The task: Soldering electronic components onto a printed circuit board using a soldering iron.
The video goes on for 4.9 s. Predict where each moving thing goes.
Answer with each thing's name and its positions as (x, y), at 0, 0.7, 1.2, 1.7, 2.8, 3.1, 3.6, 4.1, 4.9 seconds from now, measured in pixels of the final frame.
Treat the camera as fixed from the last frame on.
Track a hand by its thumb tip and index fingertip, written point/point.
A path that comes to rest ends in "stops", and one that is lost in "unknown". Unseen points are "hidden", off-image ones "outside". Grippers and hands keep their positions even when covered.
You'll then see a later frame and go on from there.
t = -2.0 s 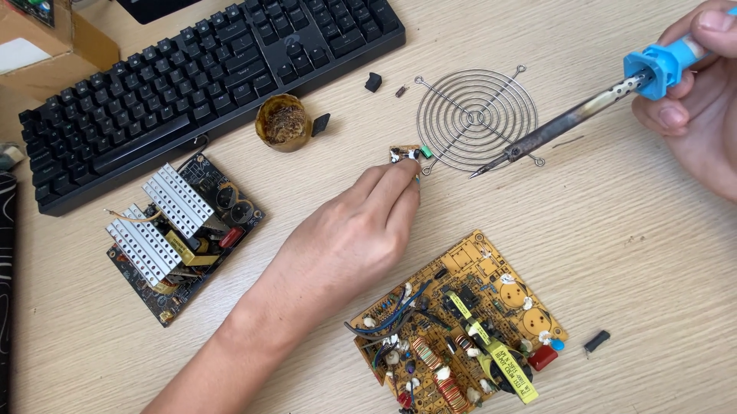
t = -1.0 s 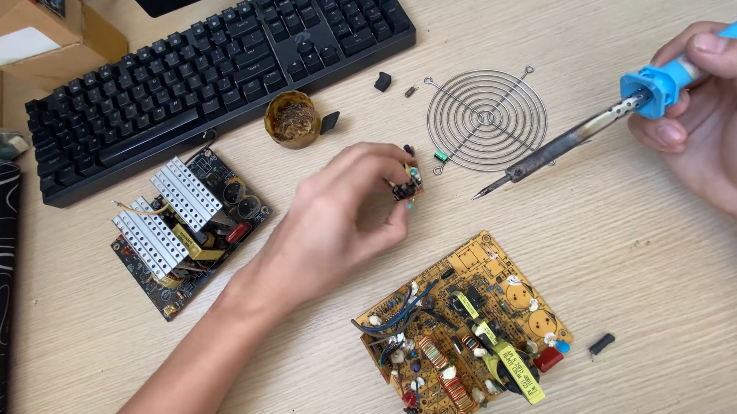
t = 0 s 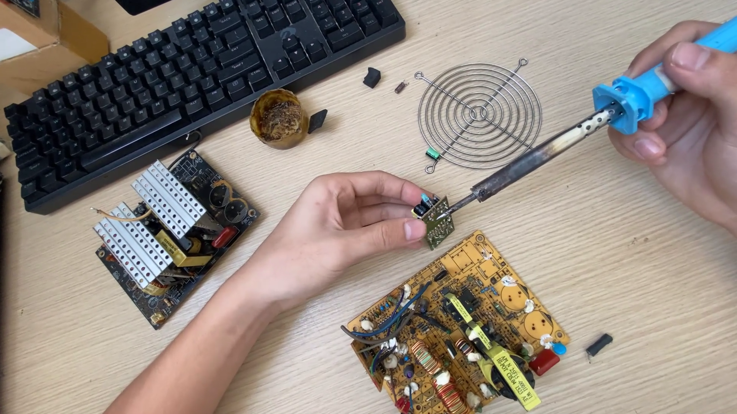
blue soldering iron: (600, 118) (599, 124) (599, 119) (597, 116) (591, 117) (586, 112) (573, 92) (565, 82) (545, 87)
small green circuit board: (436, 222) (429, 241) (431, 242) (438, 240) (431, 247) (428, 240) (409, 201) (394, 210) (398, 222)
left hand: (422, 236)/(423, 206) (426, 227)/(433, 229) (431, 225)/(432, 227) (435, 230)/(438, 223) (436, 223)/(439, 232) (428, 213)/(429, 227) (384, 179)/(402, 185) (373, 183)/(393, 185) (388, 193)/(398, 209)
right hand: (669, 59)/(634, 93) (667, 61)/(633, 91) (671, 54)/(638, 82) (666, 49)/(629, 84) (657, 45)/(623, 83) (653, 47)/(621, 81) (667, 14)/(601, 55) (633, 26)/(594, 43) (593, 37)/(570, 47)

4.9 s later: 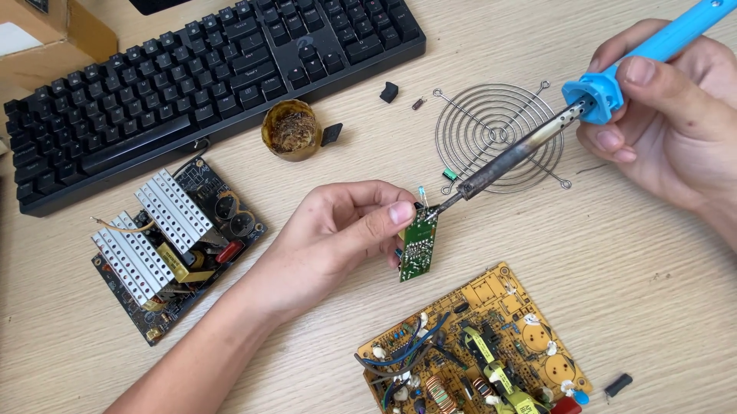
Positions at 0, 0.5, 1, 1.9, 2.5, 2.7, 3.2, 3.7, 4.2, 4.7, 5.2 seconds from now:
blue soldering iron: (571, 113) (558, 119) (555, 122) (560, 116) (560, 116) (560, 116) (560, 118) (556, 123) (554, 124) (551, 129) (547, 131)
small green circuit board: (418, 244) (424, 244) (418, 251) (423, 245) (416, 250) (415, 251) (415, 255) (412, 261) (425, 261) (431, 267) (450, 264)
left hand: (410, 213)/(417, 230) (413, 222)/(422, 223) (414, 221)/(418, 238) (409, 221)/(413, 227) (407, 214)/(412, 230) (407, 215)/(409, 231) (409, 216)/(407, 243) (409, 223)/(413, 243) (411, 235)/(417, 245) (420, 249)/(415, 250) (418, 258)/(432, 243)
right hand: (626, 67)/(598, 74) (611, 71)/(585, 81) (608, 73)/(582, 83) (617, 63)/(590, 80) (618, 64)/(590, 80) (616, 64)/(588, 80) (616, 66)/(589, 79) (613, 72)/(587, 80) (608, 72)/(580, 86) (606, 79)/(579, 87) (604, 87)/(576, 89)

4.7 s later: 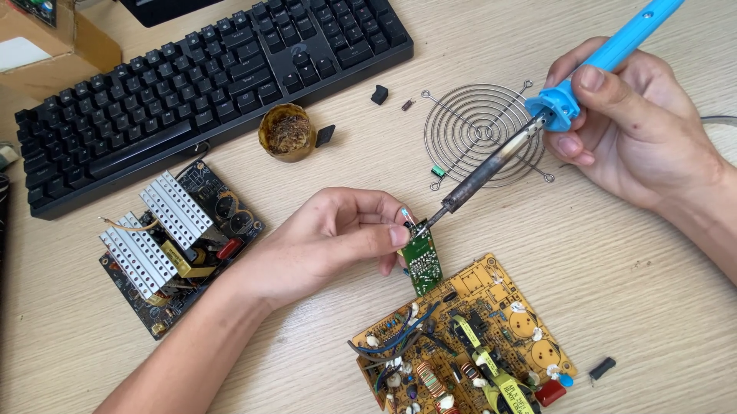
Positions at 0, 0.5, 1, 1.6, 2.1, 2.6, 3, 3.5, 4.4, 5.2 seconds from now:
blue soldering iron: (534, 125) (530, 128) (606, 46) (626, 63) (584, 93) (571, 93) (563, 92) (556, 98) (560, 110) (552, 116)
small green circuit board: (421, 259) (440, 256) (457, 205) (461, 217) (437, 220) (434, 219) (430, 210) (441, 219) (439, 248) (436, 255)
left hand: (410, 241)/(407, 243) (409, 250)/(424, 237) (377, 255)/(413, 226) (448, 242)/(452, 198) (433, 249)/(439, 196) (437, 247)/(434, 195) (435, 242)/(425, 181) (409, 205)/(419, 192) (418, 226)/(429, 218) (415, 239)/(429, 229)
right hand: (582, 77)/(559, 85) (580, 85)/(556, 87) (666, 2)/(652, 50) (681, 6)/(652, 28) (628, 41)/(611, 53) (616, 45)/(598, 58) (614, 40)/(594, 56) (608, 44)/(590, 60) (605, 56)/(584, 68) (595, 63)/(573, 75)

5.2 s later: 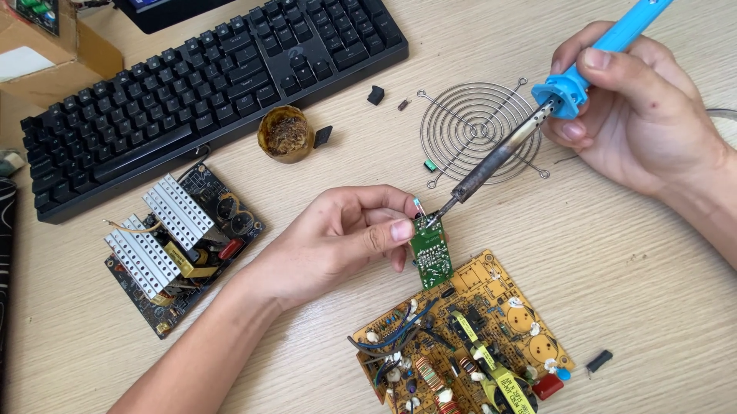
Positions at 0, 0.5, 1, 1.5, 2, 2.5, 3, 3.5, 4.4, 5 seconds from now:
blue soldering iron: (544, 112) (541, 114) (537, 122) (535, 124) (529, 124) (528, 116) (522, 125) (522, 125) (524, 112) (524, 103)
small green circuit board: (431, 250) (424, 257) (423, 270) (423, 274) (427, 274) (426, 267) (427, 278) (429, 280) (437, 250) (434, 244)
left hand: (410, 235)/(424, 224) (411, 230)/(430, 227) (416, 239)/(430, 246) (415, 243)/(432, 243) (429, 250)/(433, 244) (434, 238)/(431, 240) (446, 253)/(435, 253) (447, 255)/(436, 252) (427, 233)/(429, 221) (418, 224)/(423, 215)
right hand: (584, 59)/(563, 71) (579, 61)/(560, 74) (573, 66)/(551, 85) (567, 71)/(548, 86) (559, 73)/(541, 83) (562, 75)/(540, 64) (554, 84)/(534, 71) (550, 82)/(535, 78) (558, 67)/(544, 68) (562, 60)/(550, 65)

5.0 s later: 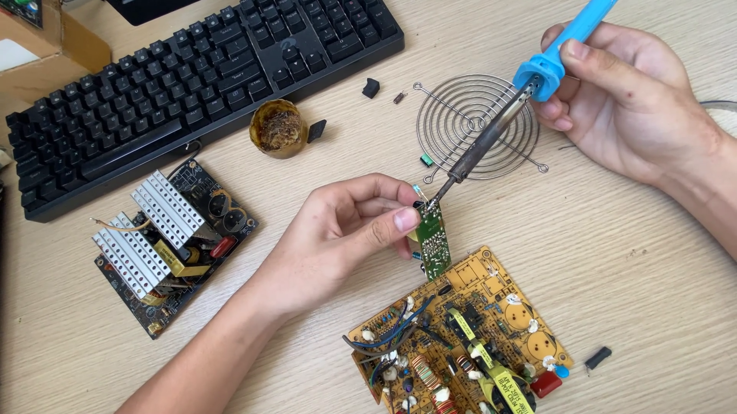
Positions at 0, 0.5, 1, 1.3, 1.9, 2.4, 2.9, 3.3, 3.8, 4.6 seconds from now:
blue soldering iron: (524, 94) (524, 96) (521, 100) (519, 102) (519, 103) (496, 109) (512, 102) (524, 99) (519, 97) (517, 105)
small green circuit board: (432, 240) (429, 239) (426, 247) (427, 249) (428, 248) (417, 258) (428, 249) (432, 244) (430, 236) (438, 249)
left hand: (415, 220)/(420, 210) (410, 216)/(419, 208) (412, 221)/(422, 212) (414, 226)/(424, 218) (415, 225)/(426, 215) (398, 237)/(409, 228) (409, 232)/(419, 212) (418, 227)/(426, 205) (412, 218)/(426, 194) (418, 237)/(428, 219)
right hand: (563, 50)/(550, 55) (564, 51)/(551, 53) (558, 57)/(549, 54) (558, 59)/(553, 56) (555, 59)/(545, 55) (533, 71)/(525, 73) (550, 64)/(541, 63) (565, 56)/(554, 56) (562, 54)/(553, 55) (553, 62)/(547, 62)

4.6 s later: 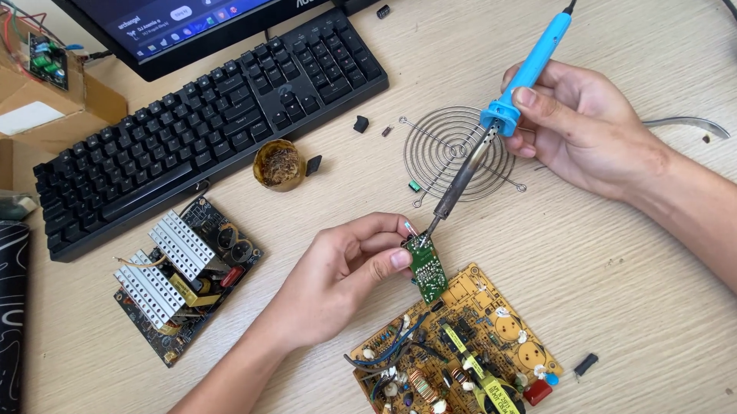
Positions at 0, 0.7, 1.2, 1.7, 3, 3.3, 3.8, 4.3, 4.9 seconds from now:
blue soldering iron: (489, 135) (491, 134) (491, 138) (494, 129) (495, 122) (495, 119) (496, 113) stops
small green circuit board: (426, 268) (425, 268) (423, 279) (424, 260) (419, 245) (418, 239) (403, 234) (393, 225) (396, 230)
left hand: (408, 258)/(417, 240) (410, 256)/(417, 240) (411, 258)/(425, 247) (403, 252)/(409, 234) (397, 244)/(397, 222) (397, 240)/(396, 216) (385, 225)/(389, 202) (384, 225)/(390, 190) (389, 235)/(390, 202)
right hand: (516, 97)/(512, 96) (519, 95)/(517, 88) (515, 98)/(514, 99) (524, 92)/(519, 88) (530, 87)/(522, 77) (533, 85)/(532, 78) (538, 78)/(531, 66) stops

